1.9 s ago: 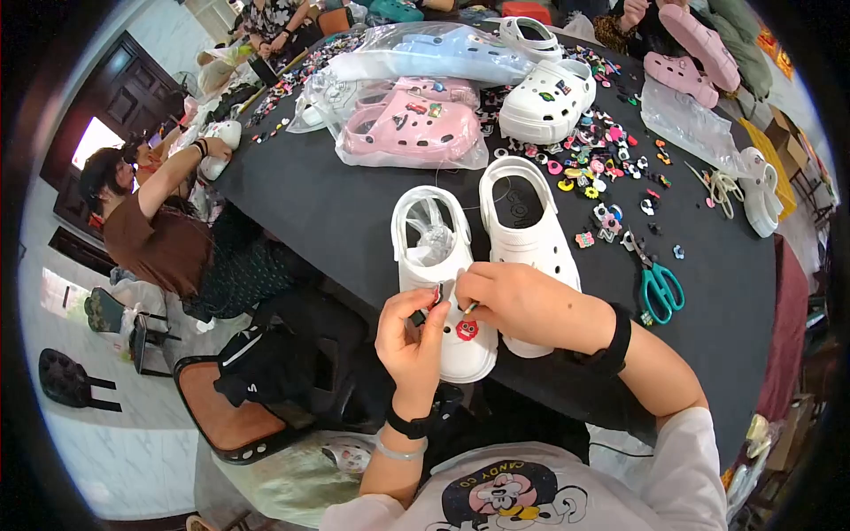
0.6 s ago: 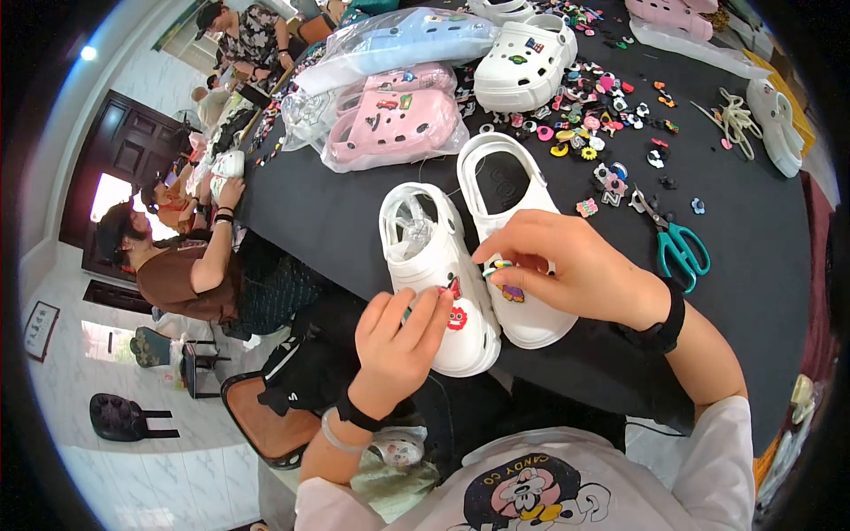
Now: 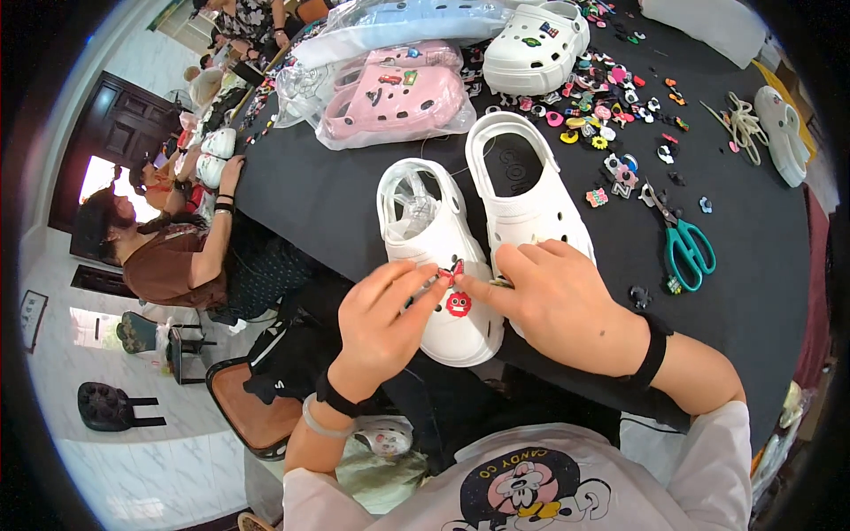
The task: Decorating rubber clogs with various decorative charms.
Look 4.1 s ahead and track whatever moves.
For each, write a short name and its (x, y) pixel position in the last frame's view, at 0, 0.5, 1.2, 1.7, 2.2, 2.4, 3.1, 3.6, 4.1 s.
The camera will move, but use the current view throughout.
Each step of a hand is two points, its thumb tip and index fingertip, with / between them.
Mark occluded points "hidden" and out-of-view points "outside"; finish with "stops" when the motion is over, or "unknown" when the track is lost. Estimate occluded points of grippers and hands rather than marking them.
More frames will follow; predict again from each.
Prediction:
round red face charm: (458, 304) (458, 304) (398, 305) (362, 306) (389, 284) (407, 310) (483, 341) (503, 279) (508, 265)
curved rainbow charm: (501, 283) (521, 259) (560, 209) (576, 195) (553, 215) (510, 269) (520, 274) (527, 277) (532, 264)
left hand: (429, 299)/(441, 283) (424, 299)/(429, 274) (455, 298)/(441, 310) (351, 312)/(355, 302) (380, 285)/(389, 281) (398, 315)/(401, 311) (425, 314)/(405, 329) (413, 301)/(412, 308) (438, 315)/(422, 305)
right hand: (506, 305)/(475, 282) (498, 303)/(477, 273) (557, 223)/(525, 172) (574, 211)/(552, 168) (552, 223)/(534, 199) (517, 262)/(490, 265) (473, 356)/(463, 354) (494, 287)/(478, 287) (498, 275)/(483, 274)

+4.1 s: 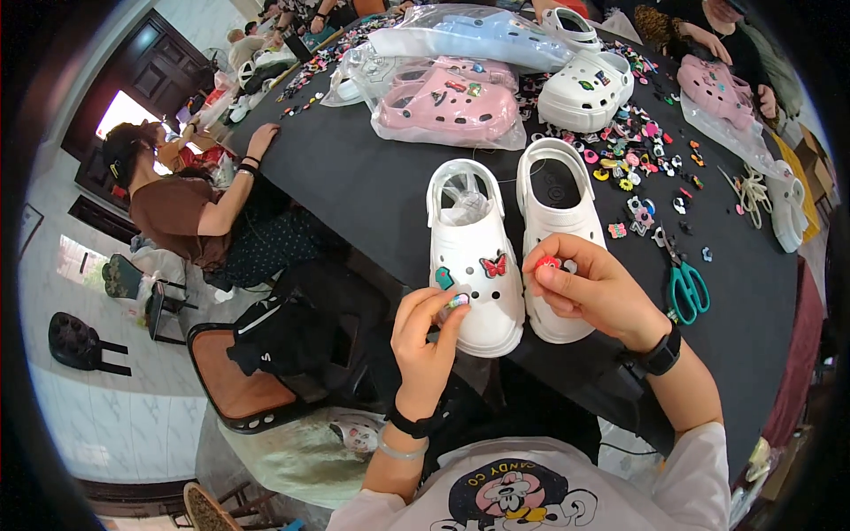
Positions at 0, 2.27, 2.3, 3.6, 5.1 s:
round red face charm: (547, 265) (548, 265) (548, 264) (602, 206) hidden
multicolored popsicle charm: (458, 301) (465, 271) stops
curved rainbow charm: (568, 267) (571, 267) (571, 265) (635, 215) hidden
left hand: (463, 307)/(451, 294) (432, 298)/(420, 268) (444, 298)/(429, 266) (500, 318)/(494, 290) (542, 324)/(538, 303)
right hand: (539, 271)/(523, 270) (537, 275)/(520, 268) (537, 274)/(520, 268) (609, 213)/(593, 197) (570, 323)/(596, 294)

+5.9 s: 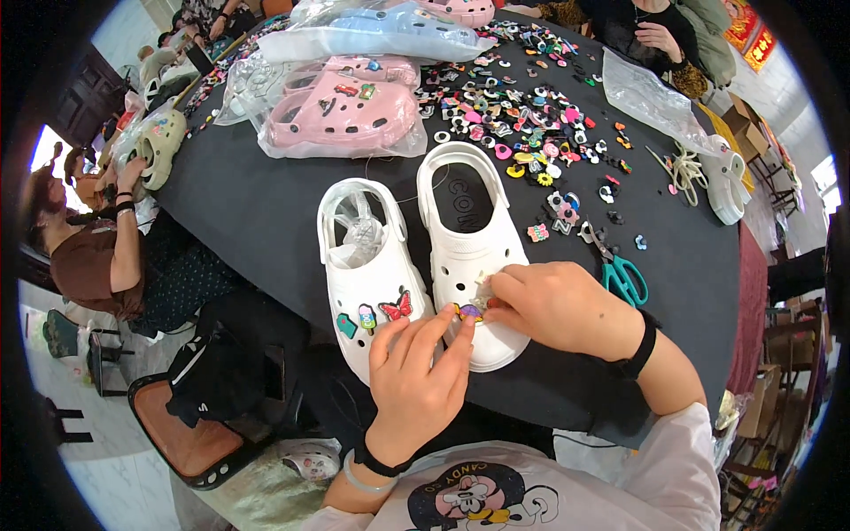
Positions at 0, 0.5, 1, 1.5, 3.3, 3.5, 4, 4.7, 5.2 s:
round red face charm: hidden hidden hidden hidden (540, 254) (547, 246) (528, 265) (526, 277) (539, 274)
left hand: (462, 350)/(468, 323) (462, 350)/(468, 323) (460, 347)/(466, 319) (461, 345)/(467, 322) (468, 358)/(473, 349) (471, 360)/(474, 351) (491, 326)/(482, 285) (504, 304)/(488, 305) (489, 309)/(483, 301)
right hand: (491, 317)/(502, 296) (493, 309)/(505, 297) (498, 322)/(509, 300) (496, 305)/(506, 295) (545, 257)/(531, 250) (551, 252)/(537, 246) (526, 267)/(509, 265) (521, 286)/(510, 279) (533, 290)/(520, 279)

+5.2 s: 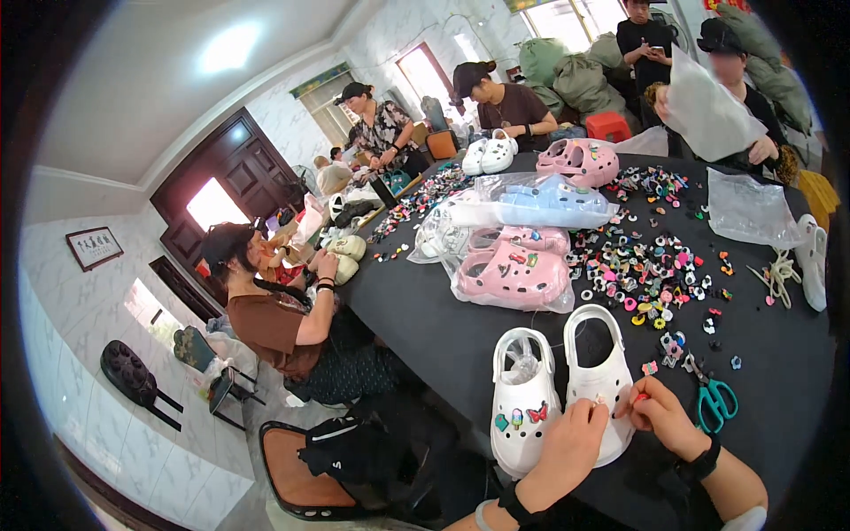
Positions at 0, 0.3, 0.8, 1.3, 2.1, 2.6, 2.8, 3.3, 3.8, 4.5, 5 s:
round red face charm: (640, 397) hidden hidden hidden (667, 369) (652, 385) (651, 384) (644, 367) (644, 359) (655, 394) (656, 395)
cream and orange shuttlecock charm: hidden hidden hidden hidden (640, 375) (618, 390) (620, 391) (613, 392) (617, 390) (617, 406) (617, 407)
left hand: (602, 424)/(598, 418) (597, 419)/(586, 414) (597, 430)/(593, 423) (598, 438)/(597, 426) (587, 446)/(581, 423) (591, 447)/(581, 407) (594, 448)/(582, 400) stops
right hand: (634, 409)/(626, 401) (617, 425)/(607, 407) (605, 438)/(605, 421) (603, 444)/(608, 429) (642, 382)/(645, 381) (626, 394)/(624, 389) (627, 395)/(624, 392) (621, 395)/(634, 374) (621, 397)/(627, 367) (626, 410)/(632, 409) (621, 413)/(653, 397)

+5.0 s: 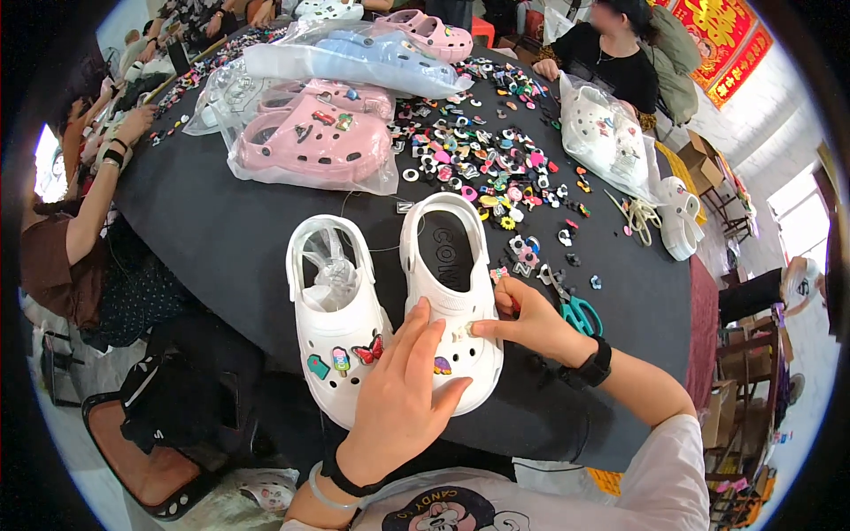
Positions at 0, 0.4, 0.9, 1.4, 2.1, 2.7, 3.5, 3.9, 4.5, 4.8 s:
round red face charm: (522, 315) (525, 317) (510, 333) (517, 285) (511, 323) (527, 294) (545, 259) (537, 269) (507, 310) (494, 336)
curved rainbow charm: hidden hidden hidden (528, 300) hidden hidden (549, 278) (548, 292) hidden hidden
left hand: (465, 384)/(439, 322) (457, 380)/(429, 321) (446, 369)/(428, 317) (436, 371)/(421, 322) (451, 371)/(434, 318) (455, 369)/(442, 318) (438, 371)/(428, 317) stops
right hand: (473, 332)/(509, 312) (490, 325)/(492, 313) (469, 341)/(461, 319) (556, 241)/(496, 245) (475, 346)/(492, 319) (487, 346)/(492, 338) (553, 248)/(526, 224) (548, 253)/(509, 244) (516, 312)/(485, 300) (497, 355)/(485, 322)

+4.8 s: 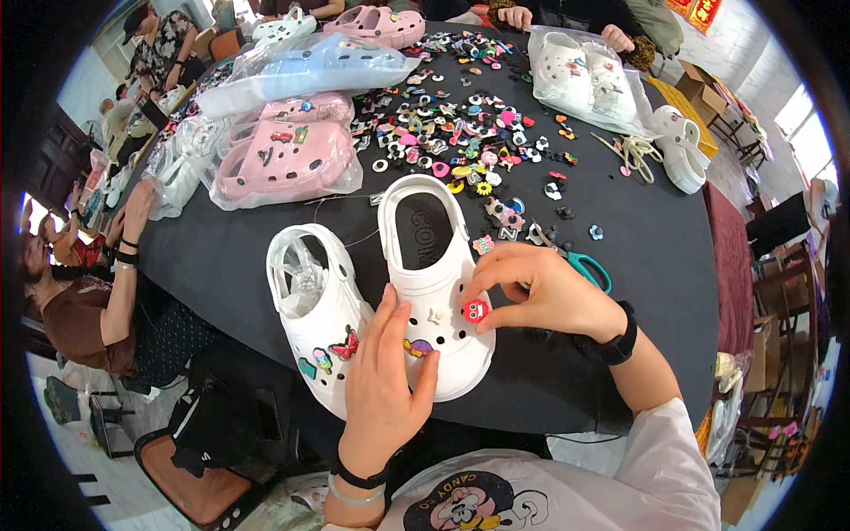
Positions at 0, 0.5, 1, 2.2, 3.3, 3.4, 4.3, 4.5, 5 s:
round red face charm: (475, 311) (468, 315) (479, 311) (468, 318) (457, 307) (454, 305) (451, 306) (438, 297) (449, 295)
left hand: (430, 356)/(403, 303) (433, 355)/(406, 302) (434, 355)/(407, 302) (431, 360)/(404, 302) (451, 288)/(431, 280) (450, 289)/(434, 276) (445, 291)/(426, 287) (430, 277)/(415, 266) (338, 295)/(342, 226)
right hand: (483, 330)/(464, 298) (466, 336)/(467, 304) (479, 329)/(470, 303) (464, 324)/(470, 274) (461, 317)/(456, 277) (457, 317)/(453, 275) (449, 313)/(432, 274) (445, 300)/(429, 267) (467, 249)/(448, 250)

